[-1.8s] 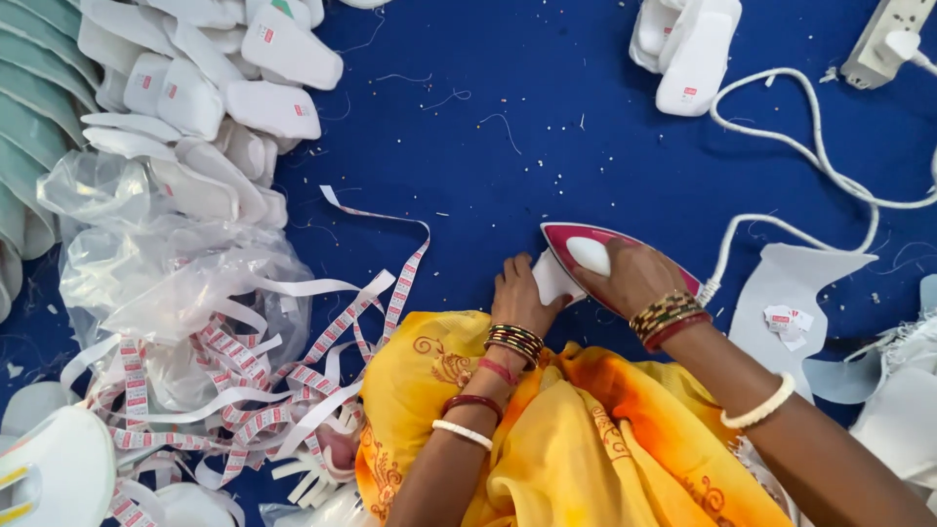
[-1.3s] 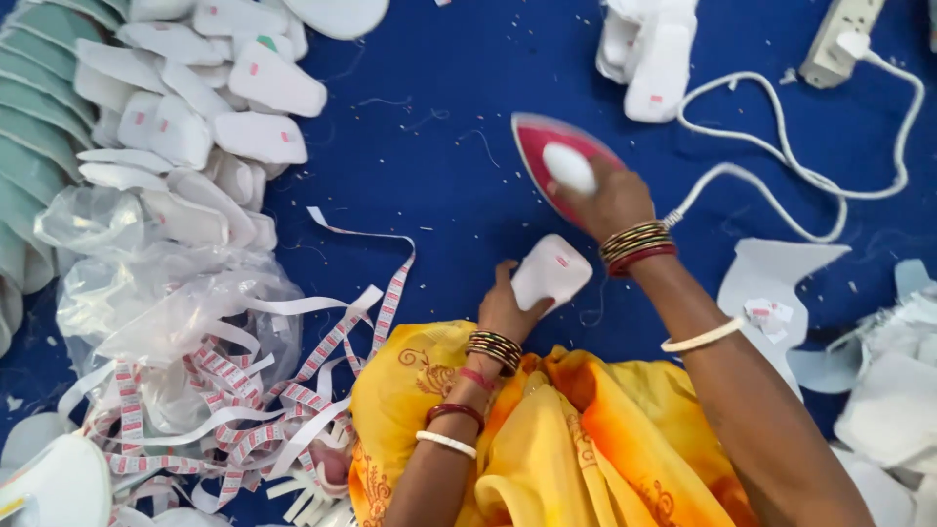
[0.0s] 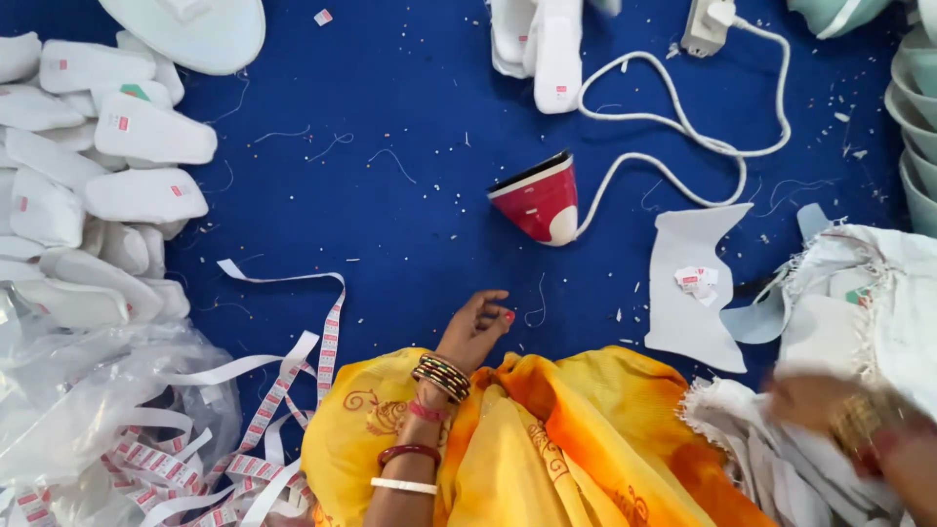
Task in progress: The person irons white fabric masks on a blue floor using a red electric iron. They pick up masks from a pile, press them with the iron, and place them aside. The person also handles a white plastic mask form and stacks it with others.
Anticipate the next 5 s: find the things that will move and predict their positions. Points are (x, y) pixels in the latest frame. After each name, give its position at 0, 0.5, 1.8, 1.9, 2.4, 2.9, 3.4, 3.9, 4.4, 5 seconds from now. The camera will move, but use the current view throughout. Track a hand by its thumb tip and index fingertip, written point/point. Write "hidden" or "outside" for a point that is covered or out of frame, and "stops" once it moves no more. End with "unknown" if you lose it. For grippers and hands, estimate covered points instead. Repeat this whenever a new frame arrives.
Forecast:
red electric iron: (537, 201) (537, 201) (537, 201) (537, 201) (537, 201) (537, 201) (537, 201) (537, 201) (521, 179) (496, 256)
white fabric pad: hidden hidden (458, 299) (458, 298) (458, 277) (448, 280) stops
small red and white label: hidden hidden hidden hidden (491, 291) (465, 278) (463, 271) (462, 270) (460, 271) hidden
left hand: (508, 319)/(506, 295) (512, 322)/(508, 300) (447, 304)/(416, 313) (448, 313)/(413, 299) (459, 297)/(423, 275) (457, 305)/(443, 286) (465, 313)/(458, 281) (465, 314)/(460, 277) (466, 315)/(459, 277) (461, 315)/(453, 280)
right hand: (764, 348)/(772, 346) (815, 450)/(811, 413) (698, 287)/(706, 286) (667, 292)/(666, 291) (503, 288)/(489, 281) (465, 276)/(467, 267) (469, 265)/(473, 256) (505, 288)/(507, 276) (515, 218)/(531, 192) (451, 260)/(493, 247)

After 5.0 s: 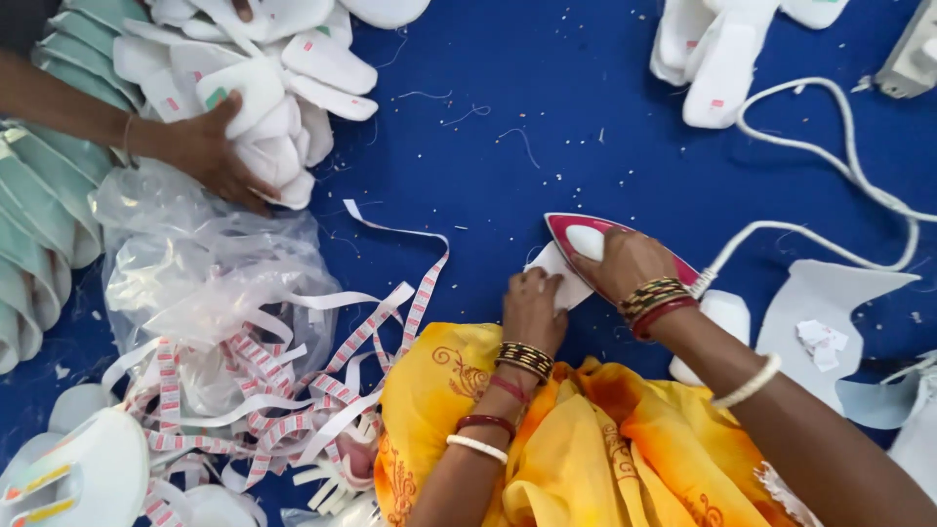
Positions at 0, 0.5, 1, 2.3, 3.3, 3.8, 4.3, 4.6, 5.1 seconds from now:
red electric iron: (615, 259) (595, 268) (597, 275) (665, 217) stops
white fabric pad: (561, 274) (549, 283) (547, 284) (723, 300) outside outside outside outside hidden
white fabric pad with green logo: (714, 334) (714, 334) (714, 334) (714, 334) (611, 314) (630, 292) (608, 292) (608, 293) (590, 282)
small red and white label: hidden hidden hidden hidden hidden hidden (804, 336) (715, 320) (596, 277)
left hand: (560, 308)/(561, 272) (560, 310)/(527, 274) (560, 307)/(526, 269) (600, 334)/(597, 302) (560, 303)/(563, 280) (583, 318)/(578, 274) (583, 328)/(586, 272) (586, 327)/(560, 252) (587, 324)/(585, 275)
right hand: (569, 252)/(614, 249) (549, 268)/(588, 263) (554, 272)/(593, 261) (736, 310)/(749, 293) (651, 368)/(640, 338) (823, 338)/(825, 331) (818, 333)/(818, 338) (720, 323)/(724, 323) (601, 272)/(604, 267)

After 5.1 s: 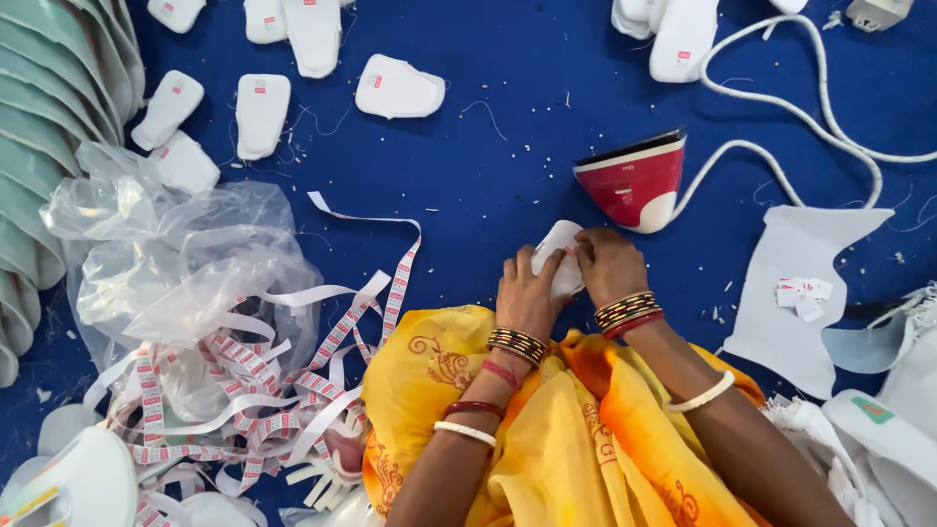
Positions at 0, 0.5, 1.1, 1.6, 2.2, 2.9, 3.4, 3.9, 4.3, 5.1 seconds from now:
red electric iron: (635, 181) (635, 181) (615, 216) (608, 234) (582, 238) (601, 137) (673, 204) stops
white fabric pad with green logo: (559, 256) (567, 254) (566, 257) (563, 261) (555, 271) (560, 256) (541, 153) (690, 35) stops
white fabric pad with green logo: hidden hidden hidden hidden hidden hidden hidden (868, 443) (864, 417) (537, 262)
small red and white label: (572, 250) (570, 247) (569, 250) hidden hidden (572, 244) (555, 128) hidden hidden hidden
left hand: (567, 299)/(560, 250) (565, 296)/(567, 247) (565, 298)/(568, 247) (563, 299)/(547, 249) (567, 300)/(523, 255) (561, 289)/(522, 253) (525, 174)/(505, 150) (527, 229)/(535, 207) (540, 273)/(545, 253) (531, 260)/(499, 210)
right hand: (577, 245)/(580, 240) (599, 257)/(624, 242) (587, 213)/(636, 206) (563, 228)/(607, 226) (541, 232)/(581, 228) (580, 167)/(621, 149) (668, 238)/(689, 211) outside/(868, 510) (878, 450)/(903, 426) (770, 304)/(762, 282)

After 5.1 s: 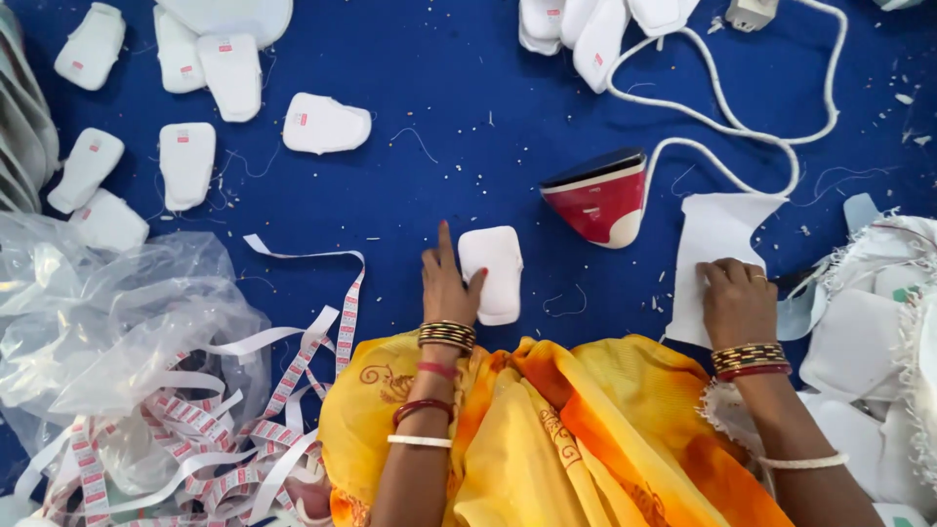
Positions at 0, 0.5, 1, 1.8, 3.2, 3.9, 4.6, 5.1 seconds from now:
red electric iron: (599, 199) (599, 199) (599, 199) (591, 175) (518, 239) (520, 161) (611, 181) (611, 181)
white fabric pad with green logo: (490, 274) (503, 268) (499, 262) (506, 262) (505, 280) (490, 273) (502, 48) (502, 48)
small red and white label: hidden (684, 289) (502, 252) (501, 253) hidden (494, 251) hidden hidden
left hand: (484, 272)/(447, 227) (502, 320)/(500, 272) (507, 307)/(499, 258) (507, 309)/(497, 260) (503, 307)/(471, 278) (484, 293)/(454, 275) (475, 243)/(474, 218) (528, 298)/(525, 272)
right hand: (712, 286)/(702, 266) (694, 284)/(685, 276) (503, 243)/(504, 232) (588, 201)/(606, 174) (474, 245)/(510, 228) (501, 192)/(534, 162) (768, 298)/(771, 284) (874, 320)/(870, 287)

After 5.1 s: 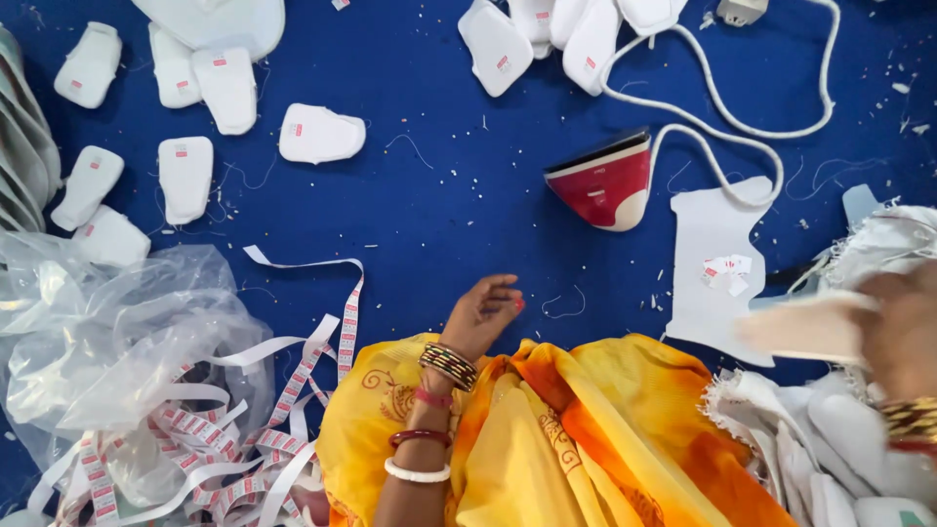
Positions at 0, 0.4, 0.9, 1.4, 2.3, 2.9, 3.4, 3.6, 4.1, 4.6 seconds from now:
red electric iron: (603, 181) (603, 181) (603, 181) (603, 181) (574, 174) (532, 253) (511, 265) (502, 250) (505, 252) (584, 200)
white fabric pad: (805, 328) (498, 284) (477, 289) (458, 289) (453, 285) (448, 287) (455, 311) (457, 308) (463, 313) outside
small red and white label: hidden hidden (696, 277) (490, 270) (488, 267) hidden hidden hidden hidden hidden
left hand: (519, 305)/(515, 279) (495, 297)/(483, 285) (498, 310)/(477, 287) (500, 314)/(484, 279) (500, 317)/(483, 271) (498, 316)/(484, 271) (500, 314)/(470, 293) (501, 314)/(464, 291) (503, 315)/(459, 295) (439, 57)/(404, 40)
right hand: (859, 314)/(853, 281) (673, 281)/(654, 271) (698, 276)/(701, 271) (497, 270)/(502, 256) (572, 210)/(586, 184) (482, 262)/(520, 245) (467, 278)/(504, 260) (455, 256)/(487, 236) (468, 255)/(503, 230) (577, 241)/(596, 218)

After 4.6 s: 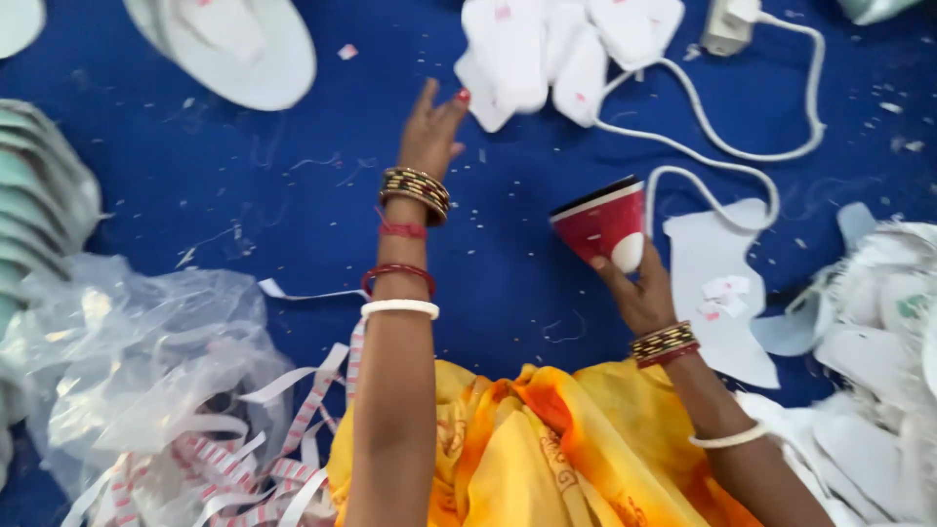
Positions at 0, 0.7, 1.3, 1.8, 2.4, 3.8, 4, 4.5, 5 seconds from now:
red electric iron: (602, 225) (619, 243) (619, 243) (619, 243) (619, 243) (545, 270) (537, 270) (523, 283) (512, 234)
white fabric pad: hidden hidden (520, 324) (511, 310) (503, 307) (506, 308) (507, 311) (503, 320) (500, 317)
left hand: (463, 96)/(431, 82) (493, 326)/(494, 306) (520, 342)/(505, 323) (508, 337)/(496, 309) (500, 335)/(509, 299) (501, 335)/(495, 302) (506, 336)/(483, 305) (508, 332)/(475, 313) (490, 327)/(465, 314)
right hand: (595, 266)/(613, 244) (873, 382)/(891, 347) (658, 341)/(641, 326) (635, 338)/(635, 331) (515, 295)/(525, 286) (502, 274)/(542, 264) (495, 281)/(533, 268) (487, 286)/(524, 270) (492, 247)/(522, 221)

